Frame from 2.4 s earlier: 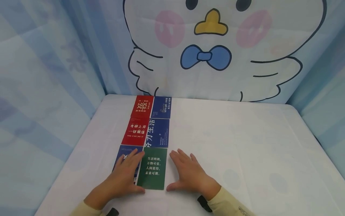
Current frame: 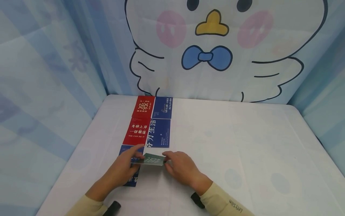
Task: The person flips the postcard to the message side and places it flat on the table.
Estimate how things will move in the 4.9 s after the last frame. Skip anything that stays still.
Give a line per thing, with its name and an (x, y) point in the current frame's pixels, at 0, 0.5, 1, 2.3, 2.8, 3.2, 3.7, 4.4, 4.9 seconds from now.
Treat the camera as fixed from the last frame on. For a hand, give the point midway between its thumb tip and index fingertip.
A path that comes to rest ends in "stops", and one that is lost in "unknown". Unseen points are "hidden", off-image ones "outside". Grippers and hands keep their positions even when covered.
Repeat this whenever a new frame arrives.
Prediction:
green postcard with white back: (151, 160) (153, 152) (155, 155) (155, 165) (154, 167) stops
left hand: (144, 155) (141, 147) (147, 153) (149, 164) (148, 166) (148, 166) (148, 167) (147, 153) (153, 136)
right hand: (166, 158) (168, 151) (168, 152) (167, 162) (166, 165) (166, 164) (165, 165) (167, 151) (168, 134)

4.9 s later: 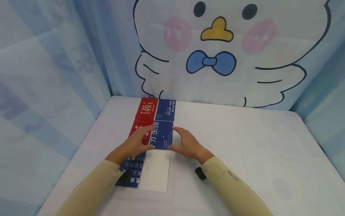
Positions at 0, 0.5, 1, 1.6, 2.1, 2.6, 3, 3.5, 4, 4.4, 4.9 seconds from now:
blue postcard with large white characters: (162, 135) (161, 135) (162, 135) (161, 134) (163, 131) (162, 131) (161, 129) (162, 126) (163, 127) (163, 130) (162, 132)
left hand: (156, 137) (158, 137) (158, 139) (158, 139) (157, 135) (155, 134) (152, 127) (152, 123) (156, 125) (157, 128) (156, 130)
right hand: (171, 136) (169, 138) (170, 139) (170, 139) (170, 137) (173, 135) (173, 129) (176, 124) (175, 123) (172, 127) (171, 129)

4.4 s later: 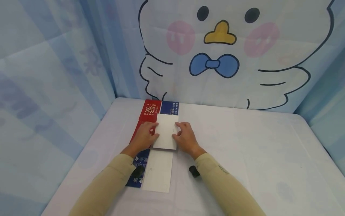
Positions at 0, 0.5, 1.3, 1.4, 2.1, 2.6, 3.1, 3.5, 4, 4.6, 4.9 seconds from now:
left hand: (160, 129) (160, 131) (159, 135) (159, 135) (159, 136) (159, 135) (159, 136) (159, 136) (162, 132) (163, 112) (165, 110)
right hand: (175, 128) (174, 130) (173, 133) (173, 133) (173, 133) (174, 134) (173, 134) (171, 134) (174, 129) (181, 111) (179, 111)

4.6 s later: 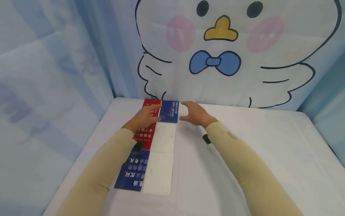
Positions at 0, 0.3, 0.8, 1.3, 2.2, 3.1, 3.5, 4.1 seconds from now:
left hand: (162, 112) (165, 110) (166, 115) (166, 117) (165, 118) (162, 114) (164, 110) (161, 103)
right hand: (181, 111) (179, 111) (176, 113) (174, 117) (174, 116) (173, 115) (179, 110) (180, 105)

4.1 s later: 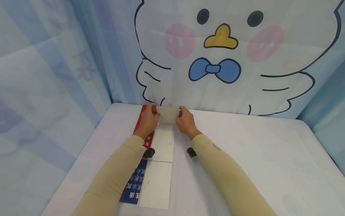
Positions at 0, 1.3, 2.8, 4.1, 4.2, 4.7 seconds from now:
left hand: (159, 109) (162, 111) (162, 117) (163, 122) (163, 122) (163, 119)
right hand: (179, 111) (179, 113) (177, 120) unknown

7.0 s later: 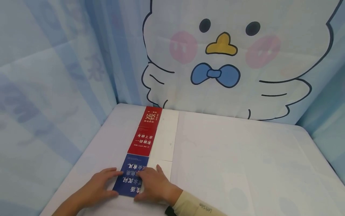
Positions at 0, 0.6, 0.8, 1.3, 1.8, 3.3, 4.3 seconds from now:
blue postcard with four text lines: (130, 175) (130, 175) (130, 175) (130, 173) (130, 169) (130, 164) (128, 171)
left hand: (124, 183) (124, 183) (124, 183) (123, 181) (122, 174) (120, 158) (122, 165)
right hand: (136, 186) (136, 188) (136, 186) (136, 184) (139, 177) (144, 159) (142, 167)

